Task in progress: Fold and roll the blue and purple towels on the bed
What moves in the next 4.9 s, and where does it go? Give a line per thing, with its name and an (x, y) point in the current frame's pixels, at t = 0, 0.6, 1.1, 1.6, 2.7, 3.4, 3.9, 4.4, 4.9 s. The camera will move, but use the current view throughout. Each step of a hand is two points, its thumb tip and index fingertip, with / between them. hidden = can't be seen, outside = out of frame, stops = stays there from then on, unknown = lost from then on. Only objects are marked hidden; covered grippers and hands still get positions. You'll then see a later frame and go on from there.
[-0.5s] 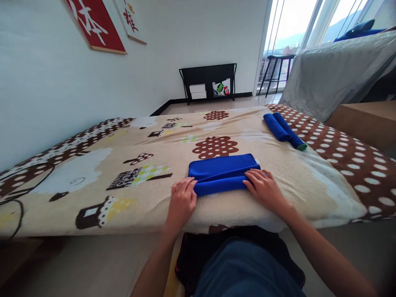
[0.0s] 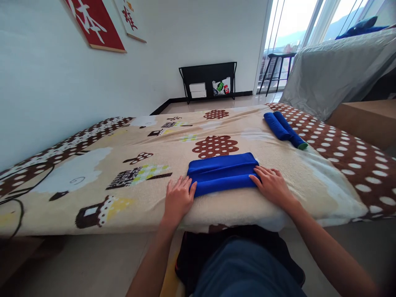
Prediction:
left hand: (195, 185)/(194, 180) (200, 184)/(197, 175) (189, 193)/(196, 183) (196, 189)/(204, 179) (219, 180)/(216, 172) (191, 195)/(198, 182) (187, 181)/(191, 176) (212, 186)/(212, 172) (193, 188)/(194, 177)
right hand: (251, 176)/(253, 169) (251, 174)/(251, 165) (264, 181)/(256, 174) (256, 179)/(248, 174) (227, 181)/(227, 170) (262, 186)/(250, 172) (256, 172)/(252, 167) (237, 181)/(231, 167) (253, 176)/(243, 167)

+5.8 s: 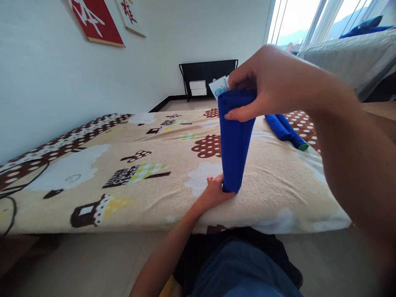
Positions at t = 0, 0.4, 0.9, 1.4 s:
blue towel with white tag: (235, 142) (241, 147) (322, 128) (306, 90)
left hand: (236, 193)/(233, 183) (239, 197)/(235, 183) (238, 204)/(239, 177) (235, 199)/(238, 180)
right hand: (227, 88)/(242, 106) (241, 121)/(245, 103) (331, 70)/(338, 65) (330, 31)/(349, 46)

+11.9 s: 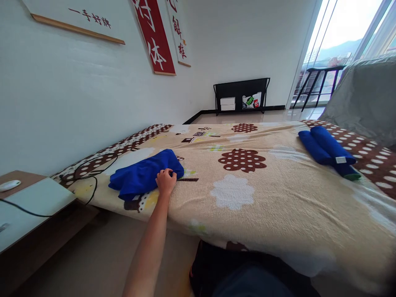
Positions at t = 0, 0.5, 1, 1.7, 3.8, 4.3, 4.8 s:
blue towel: (155, 169) (154, 169) (154, 166) (225, 195) (251, 204) (251, 168) (248, 161)
left hand: (173, 173)/(173, 172) (178, 172)/(175, 170) (168, 156)/(169, 157) (257, 191)/(252, 190) (129, 179)/(128, 173) (175, 142)/(170, 141) (168, 168)/(165, 163)

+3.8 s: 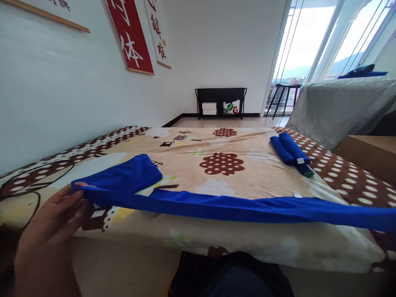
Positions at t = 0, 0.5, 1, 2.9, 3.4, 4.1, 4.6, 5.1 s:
blue towel: (232, 207) (231, 172) (228, 165) (226, 181) (227, 185) (228, 193) (224, 191) (224, 191)
left hand: (90, 193)/(88, 185) (152, 147)/(146, 147) (143, 176)/(139, 171) unknown

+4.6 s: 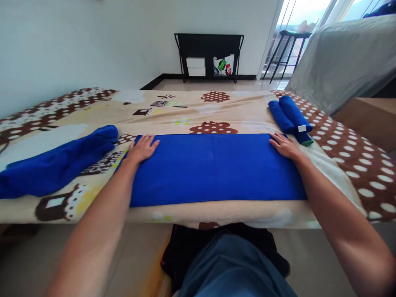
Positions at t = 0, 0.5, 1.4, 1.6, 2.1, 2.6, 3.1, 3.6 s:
left hand: (160, 141)/(156, 136) (199, 140)/(195, 133) (168, 142)/(163, 137) unknown
right hand: (269, 140)/(269, 134) (229, 138)/(229, 133) (281, 140)/(284, 137) (281, 140)/(280, 137) (276, 140)/(277, 136) (237, 141)/(234, 134) (266, 140)/(264, 134) (276, 139)/(277, 133)

